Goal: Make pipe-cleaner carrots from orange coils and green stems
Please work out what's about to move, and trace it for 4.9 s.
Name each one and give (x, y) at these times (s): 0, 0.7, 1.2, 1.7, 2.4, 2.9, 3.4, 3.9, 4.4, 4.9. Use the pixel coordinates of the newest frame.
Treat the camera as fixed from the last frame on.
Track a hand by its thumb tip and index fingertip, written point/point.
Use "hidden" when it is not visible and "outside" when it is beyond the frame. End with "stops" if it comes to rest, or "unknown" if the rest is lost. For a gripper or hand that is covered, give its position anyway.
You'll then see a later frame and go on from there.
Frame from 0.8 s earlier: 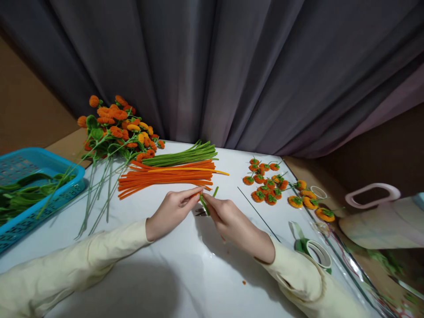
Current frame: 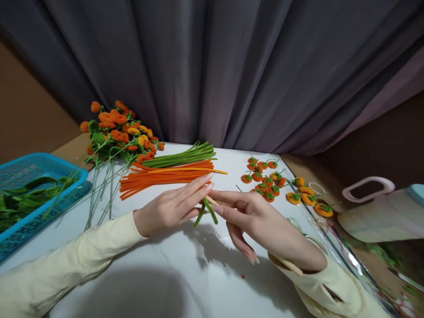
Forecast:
orange pipe-cleaner coil with green stem: (205, 202) (199, 202) (201, 215) (224, 253) (223, 256) (224, 256) (225, 253) (223, 252) (228, 259) (224, 247)
thin wooden stick: hidden (249, 239) (238, 236) (271, 275) (271, 275) (271, 275) (271, 275) (271, 275) (262, 269) (257, 256)
left hand: (198, 208)/(214, 187) (200, 198)/(206, 195) (210, 206)/(211, 214) (236, 240)/(230, 254) (235, 245)/(226, 262) (234, 247)/(231, 259) (224, 248)/(234, 247) (233, 242)/(230, 247) (234, 253)/(238, 253) (226, 256)/(235, 244)
right hand: (210, 204)/(197, 194) (206, 209)/(195, 208) (237, 235)/(223, 228) (237, 265)/(226, 256) (233, 261)/(230, 268) (232, 255)/(233, 266) (229, 258)/(228, 260) (237, 257)/(231, 252) (243, 253)/(242, 252) (252, 250)/(240, 249)

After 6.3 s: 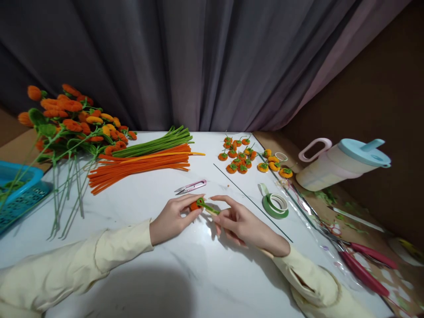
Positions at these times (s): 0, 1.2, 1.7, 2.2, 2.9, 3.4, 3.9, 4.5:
thin wooden stick: (238, 233) (228, 228) (227, 224) hidden hidden hidden hidden hidden
left hand: (200, 209)/(208, 197) (201, 219)/(204, 207) (203, 218)/(202, 201) (201, 204)/(208, 203) (200, 198)/(206, 197) (200, 197)/(203, 199) (198, 197)/(203, 199) (196, 196)/(202, 200)
right hand: (213, 215)/(208, 202) (216, 220)/(205, 215) (213, 216)/(205, 212) (214, 218)/(203, 209) (211, 210)/(205, 201) (212, 210)/(198, 201) (212, 210)/(200, 199) (209, 205)/(202, 199)

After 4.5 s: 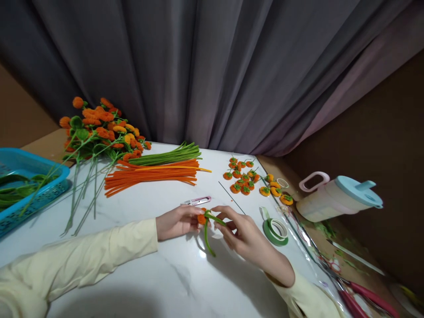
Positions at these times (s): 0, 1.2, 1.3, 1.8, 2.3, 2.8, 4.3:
orange pipe-cleaner coil with green stem: (203, 218) (205, 233) (207, 236) (209, 241) (209, 240) (209, 239) (208, 245)
left hand: (204, 212)/(208, 216) (210, 231)/(212, 237) (211, 235)/(214, 241) (212, 235)/(214, 243) (212, 233)/(214, 239) (213, 233)/(212, 239) (214, 229)/(210, 241)
right hand: (217, 222)/(210, 216) (211, 226)/(218, 235) (211, 229)/(218, 240) (209, 228)/(220, 243) (210, 227)/(219, 244) (210, 226)/(222, 242) (216, 243)/(217, 250)

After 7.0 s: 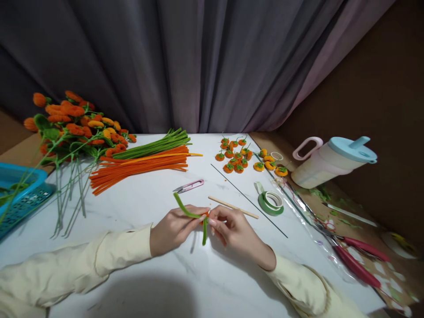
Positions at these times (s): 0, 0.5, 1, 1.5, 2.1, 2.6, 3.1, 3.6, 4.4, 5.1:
thin wooden stick: (233, 208) (233, 208) (233, 208) (233, 208) (233, 208) (233, 208) (233, 208) (233, 210) (239, 206) (241, 239)
left hand: (201, 219)/(213, 216) (202, 218)/(209, 224) (208, 213)/(209, 220) (209, 217)/(211, 216) (208, 220)/(214, 215) (206, 216)/(210, 210) (205, 210)/(209, 206) (206, 213)/(205, 207) (203, 221)/(204, 209) (200, 222)/(206, 212)
right hand: (207, 218)/(212, 228) (210, 229)/(208, 237) (211, 219)/(207, 216) (212, 214)/(211, 218) (215, 217)/(211, 218) (216, 220)/(212, 225) (218, 218)/(213, 218) (224, 207)/(221, 204) (237, 205)/(231, 208) (212, 215)/(199, 219)

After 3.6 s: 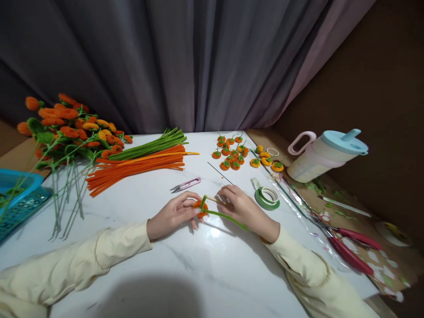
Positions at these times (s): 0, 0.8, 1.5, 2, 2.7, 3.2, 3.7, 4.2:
thin wooden stick: (229, 206) (235, 202) (235, 233) (235, 248) (238, 210) (239, 204) (239, 215) (228, 243)
left hand: (201, 210)/(201, 204) (199, 217)/(199, 206) (196, 219)/(202, 208) (196, 216)/(200, 208) (201, 215)/(199, 206) (200, 219)/(199, 211) (198, 217)/(199, 213) (196, 224)/(203, 220)
right hand: (221, 203)/(218, 201) (233, 201)/(228, 204) (207, 211)/(195, 216) (202, 208)/(191, 210) (220, 209)/(209, 209) (232, 214)/(217, 217) (223, 216)/(210, 218) (207, 212)/(201, 216)

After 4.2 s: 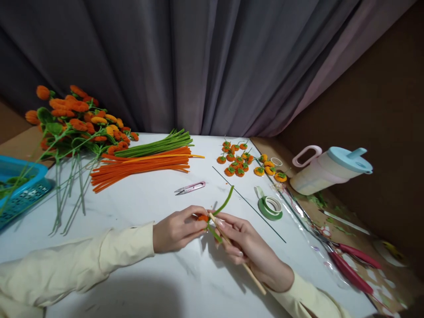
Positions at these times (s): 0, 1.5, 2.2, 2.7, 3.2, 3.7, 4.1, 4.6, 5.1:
orange pipe-cleaner coil with green stem: (205, 219) (201, 212) (204, 209) (203, 206) (199, 203) (203, 208) (205, 211) stops
thin wooden stick: (237, 254) (230, 235) (228, 230) (227, 227) (235, 216) (233, 226) (234, 228) (233, 231) hidden
left hand: (202, 230)/(211, 227) (204, 219)/(207, 208) (206, 213)/(208, 206) (207, 206)/(211, 206) (201, 197)/(204, 203) (205, 205)/(208, 205) (206, 209)/(210, 207) (207, 212)/(211, 211) (209, 215)/(211, 213)
right hand: (217, 219)/(208, 222) (212, 221)/(209, 233) (222, 230)/(201, 212) (213, 213)/(207, 221) (219, 212)/(211, 210) (218, 215)/(208, 206) (216, 216)/(206, 211) (216, 217)/(208, 219) (218, 228)/(204, 222)

